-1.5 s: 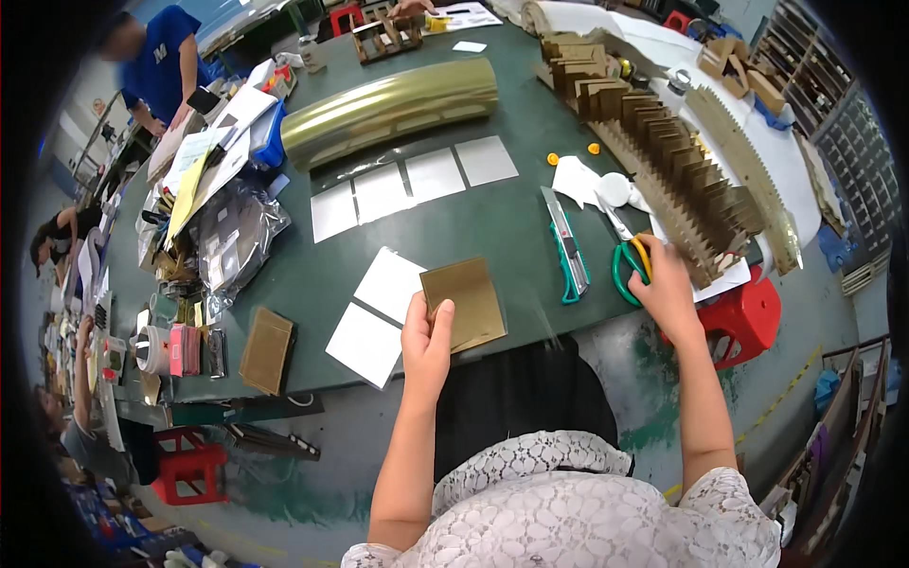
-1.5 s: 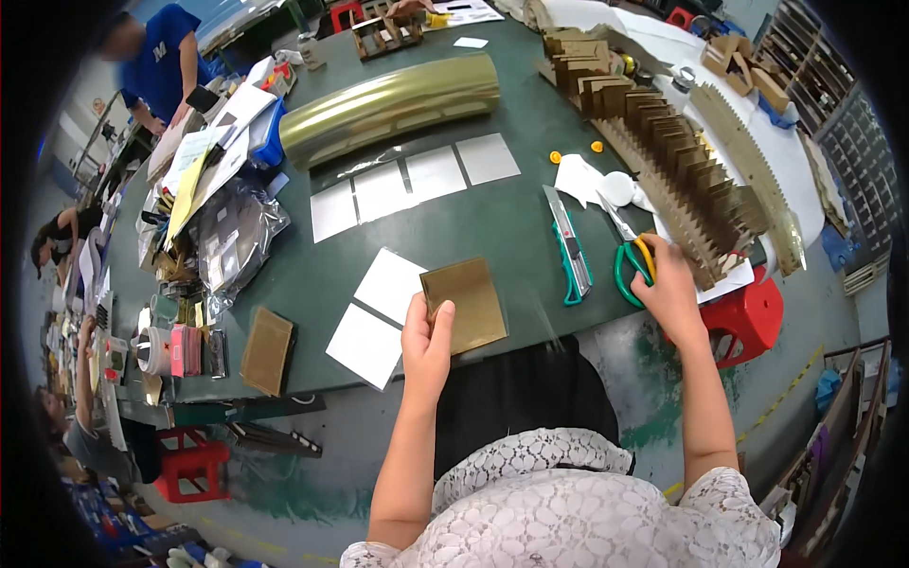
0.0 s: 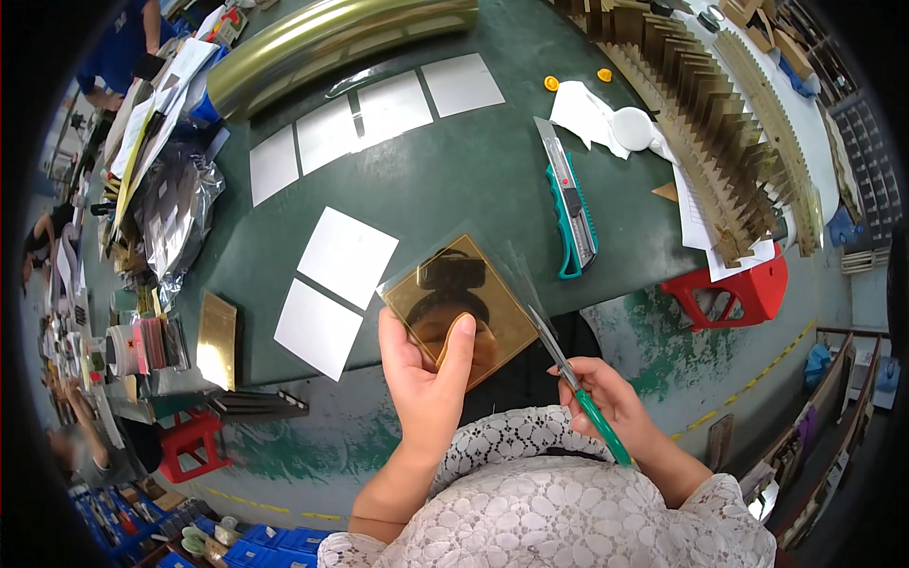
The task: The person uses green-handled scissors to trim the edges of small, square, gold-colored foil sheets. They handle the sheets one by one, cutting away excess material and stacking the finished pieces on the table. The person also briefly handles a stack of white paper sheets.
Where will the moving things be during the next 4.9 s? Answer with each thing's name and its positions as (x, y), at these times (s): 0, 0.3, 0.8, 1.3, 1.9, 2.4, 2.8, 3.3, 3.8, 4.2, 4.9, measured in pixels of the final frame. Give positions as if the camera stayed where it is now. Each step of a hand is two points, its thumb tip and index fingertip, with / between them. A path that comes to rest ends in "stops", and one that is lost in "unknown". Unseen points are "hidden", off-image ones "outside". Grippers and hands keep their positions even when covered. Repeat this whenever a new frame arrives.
scissors with green and yellow handles: (568, 375) (568, 376) (569, 376) (570, 377) (566, 375) (566, 369) (566, 370) (563, 353) (599, 333) (603, 317) (571, 376)
gold foil square with white back: (460, 310) (461, 311) (467, 310) (466, 312) (467, 312) (469, 310) (469, 312) (491, 327) (519, 408) (506, 355) (466, 329)
left hand: (468, 318)/(431, 288) (469, 317)/(435, 290) (474, 321)/(444, 282) (472, 324)/(444, 285) (474, 319)/(443, 290) (477, 322)/(449, 287) (478, 323)/(448, 286) (497, 336)/(472, 304) (507, 423)/(513, 376) (468, 386)/(479, 342) (444, 340)/(443, 318)
right hand: (562, 428)/(559, 370) (563, 428)/(560, 370) (562, 430)/(564, 370) (564, 428)/(563, 371) (563, 428)/(562, 370) (563, 425)/(560, 368) (562, 425)/(559, 370) (557, 393)/(552, 355) (579, 380)/(577, 325) (570, 360)/(579, 303) (563, 452)/(553, 370)

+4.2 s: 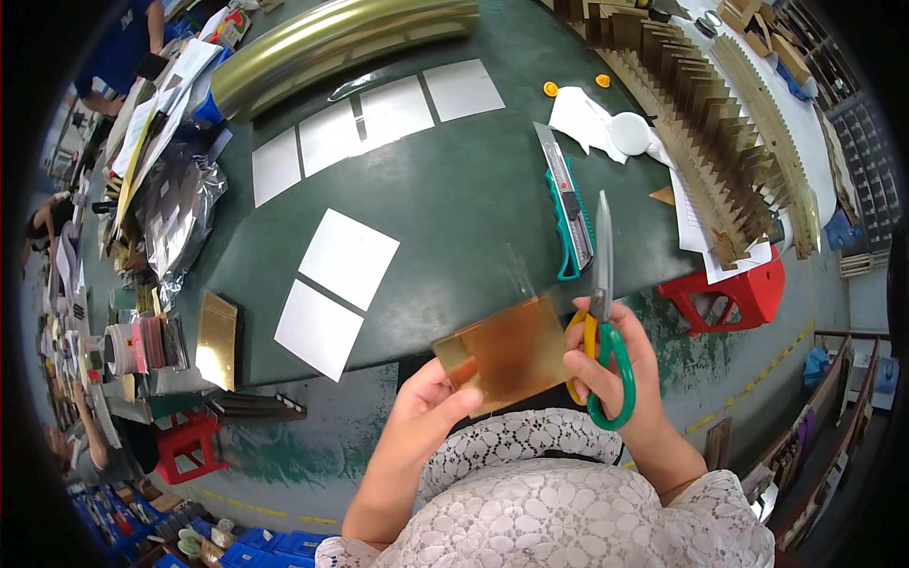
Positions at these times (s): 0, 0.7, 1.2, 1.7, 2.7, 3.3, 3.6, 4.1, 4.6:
scissors with green and yellow handles: (601, 315) (571, 378) (572, 378) (572, 377) (571, 361) (565, 361) (542, 379) (533, 380) (528, 386)
gold foil square with white back: (504, 356) (465, 329) (469, 332) (471, 333) (368, 347) (214, 340) stops
gold foil square with white back: (318, 328) (318, 328) (318, 328) (318, 328) (318, 328) (318, 328) (318, 328) (325, 321) (343, 350)
gold foil square with white back: (349, 258) (349, 258) (349, 258) (349, 258) (349, 258) (349, 258) (349, 258) (352, 254) (365, 278)
left hand: (467, 387)/(478, 343) (443, 341)/(443, 319) (448, 345)/(447, 322) (452, 346)/(451, 322) (347, 356)/(338, 327) (246, 353)/(179, 335) (253, 349)/(188, 315) (357, 368)/(342, 321) (360, 380)/(360, 350)
right hand: (568, 361)/(577, 305) (562, 452)/(551, 371) (559, 449)/(551, 371) (559, 447)/(553, 372) (585, 383)/(552, 363) (584, 387)/(544, 353) (553, 406)/(519, 374) (539, 404)/(512, 379) (531, 412)/(508, 384)

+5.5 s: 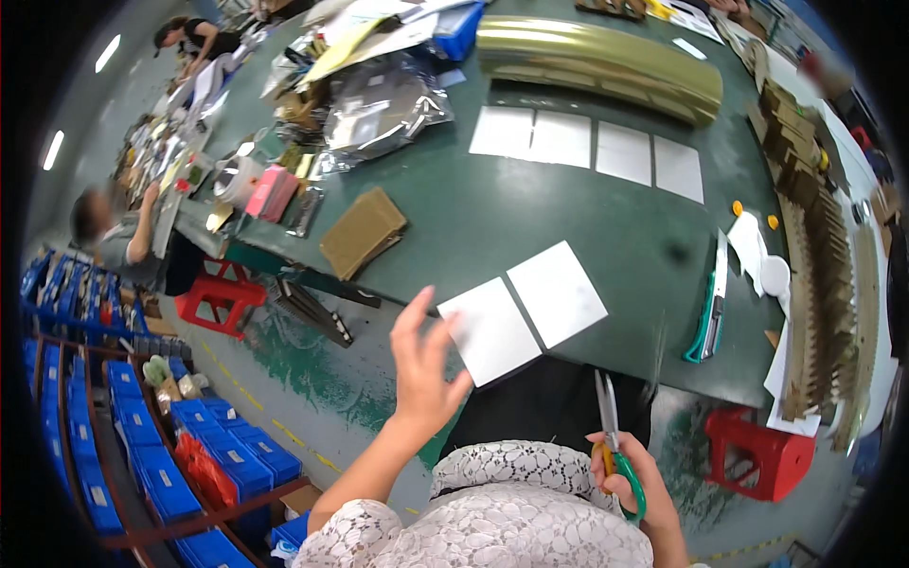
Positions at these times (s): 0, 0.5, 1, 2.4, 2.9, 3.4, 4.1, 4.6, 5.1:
scissors with green and yellow handles: (614, 443) (581, 442) (564, 430) (520, 366) (551, 383) (652, 416) (624, 477) (632, 459) (642, 443)
gold foil square with white back: (490, 331) (492, 335) (488, 350) (466, 339) (492, 358) (551, 416) (571, 390) (606, 372) (623, 353)
gold foil square with white back: (557, 294) (560, 298) (558, 314) (533, 300) (533, 291) stops
left hand: (462, 354)/(459, 316) (477, 357)/(482, 338) (479, 375)/(477, 345) (455, 364)/(455, 336) (446, 376)/(456, 360) (504, 399)/(509, 356) (557, 420)/(564, 370) (596, 394)/(602, 351) (617, 367)/(620, 335)
right hand: (609, 480)/(596, 439) (562, 481)/(566, 440) (544, 473)/(548, 425) (519, 384)/(509, 395) (555, 408)/(530, 381) (597, 448)/(629, 391) (582, 510)/(610, 458) (590, 498)/(619, 443) (603, 480)/(629, 428)

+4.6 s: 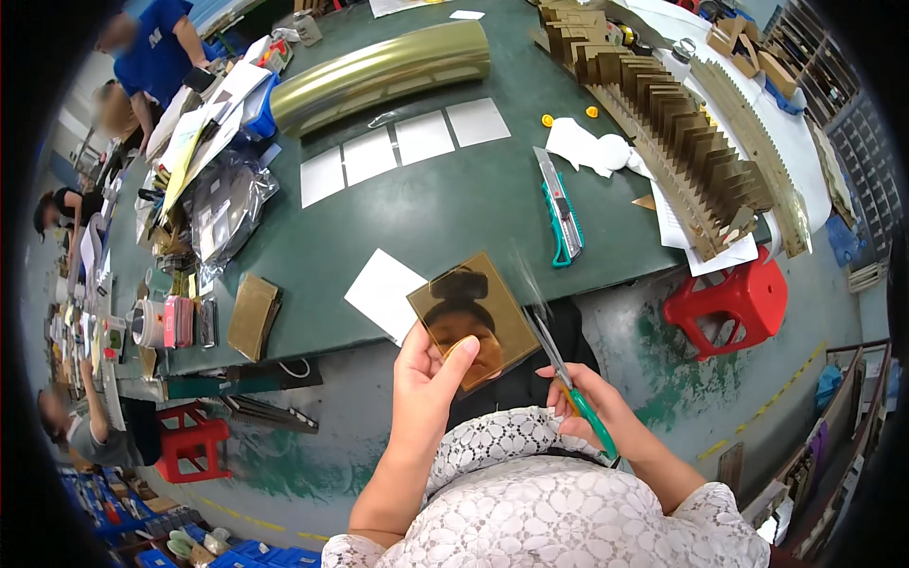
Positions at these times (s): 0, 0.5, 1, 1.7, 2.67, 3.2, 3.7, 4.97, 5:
scissors with green and yellow handles: (564, 378) (567, 359) (566, 356) (565, 353) (591, 302) (564, 353) stops
gold foil square with white back: (473, 318) (487, 294) (487, 291) (497, 310) (504, 336) (465, 301) (472, 306) stops
left hand: (471, 340)/(459, 304) (485, 310)/(476, 282) (486, 307)/(477, 280) (497, 331)/(488, 304) (465, 354)/(478, 323) (451, 309)/(456, 292) (461, 315)/(465, 299) (461, 319)/(466, 309) (461, 319)/(466, 309)
right hand: (548, 431)/(543, 371) (549, 410)/(547, 354) (549, 409)/(547, 353) (549, 397)/(549, 357) (557, 339)/(562, 297) (556, 413)/(546, 352) stops

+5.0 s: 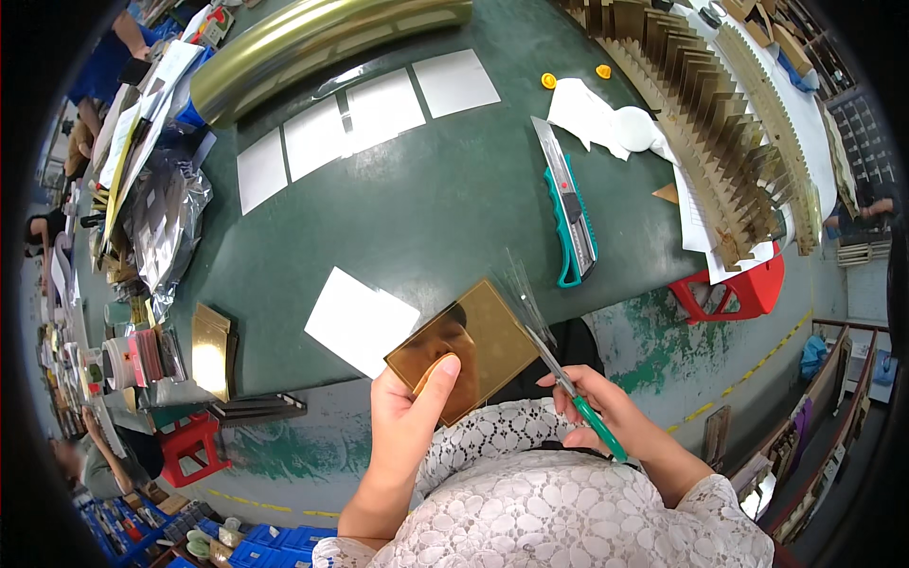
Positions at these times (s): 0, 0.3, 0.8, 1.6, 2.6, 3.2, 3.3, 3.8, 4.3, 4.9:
scissors with green and yellow handles: (567, 383) (568, 385) (575, 367) (563, 383) (565, 389) (553, 370) (548, 370) (553, 364) (591, 345) (566, 339)
gold foil square with white back: (462, 351) (464, 351) (500, 418) (432, 325) (448, 332) (483, 362) (479, 364) (492, 358) (497, 410) (482, 380)
left hand: (448, 362)/(453, 344) (454, 362)/(459, 345) (492, 418)/(502, 391) (431, 350)/(415, 307) (448, 354)/(434, 316) (477, 379)/(476, 348) (474, 380)/(474, 350) (490, 375)/(488, 346) (490, 413)/(499, 369) (462, 383)/(476, 352)
right hand: (553, 448)/(546, 383) (552, 443)/(548, 386) (556, 409)/(549, 367) (552, 449)/(541, 375) (547, 452)/(541, 381) (540, 412)/(534, 374) (536, 408)/(530, 376) (542, 394)/(533, 378) (594, 388)/(564, 347) (528, 382)/(535, 325)

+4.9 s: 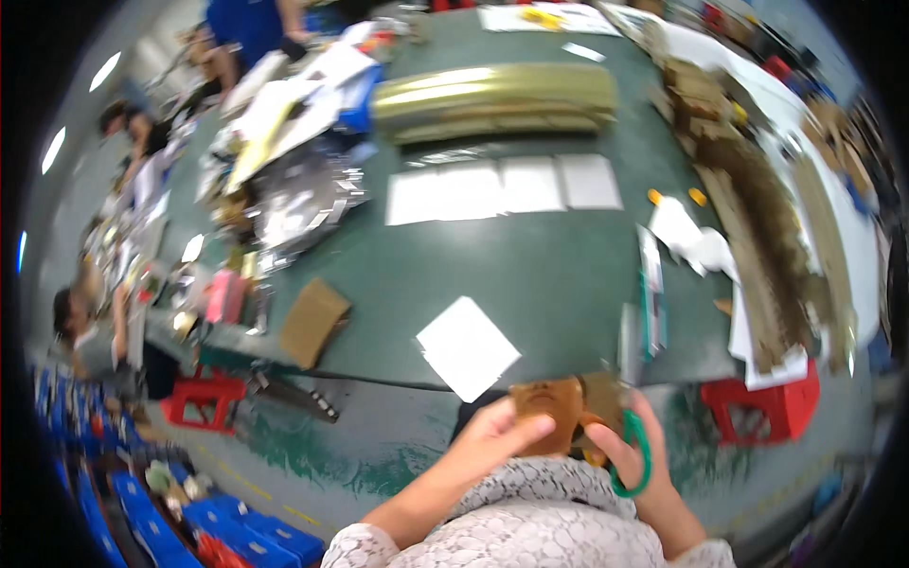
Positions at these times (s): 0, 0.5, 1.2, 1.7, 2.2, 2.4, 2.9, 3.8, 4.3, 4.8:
scissors with green and yellow handles: (628, 405) (605, 434) (608, 437) (609, 437) (609, 428) (614, 419) (612, 424) (613, 426) (607, 441) (603, 455)
gold foil square with white back: (565, 413) (537, 367) (544, 375) (547, 375) (558, 383) (569, 390) (311, 317) (344, 329) stops
left hand: (542, 417)/(555, 399) (507, 377)/(506, 351) (521, 389)/(519, 362) (522, 386)/(523, 360) (536, 391)/(541, 372) (549, 395)/(555, 379) (302, 328)/(285, 316) (589, 411)/(598, 391) (591, 375)/(594, 366) (593, 390)/(612, 384)
right hand: (591, 432)/(606, 391) (580, 482)/(587, 425) (581, 485)/(590, 424) (590, 483)/(589, 428) (584, 465)/(591, 429) (592, 445)/(596, 420) (610, 439)/(596, 423) (611, 451)/(626, 406) (609, 467)/(618, 425) (604, 481)/(612, 442)

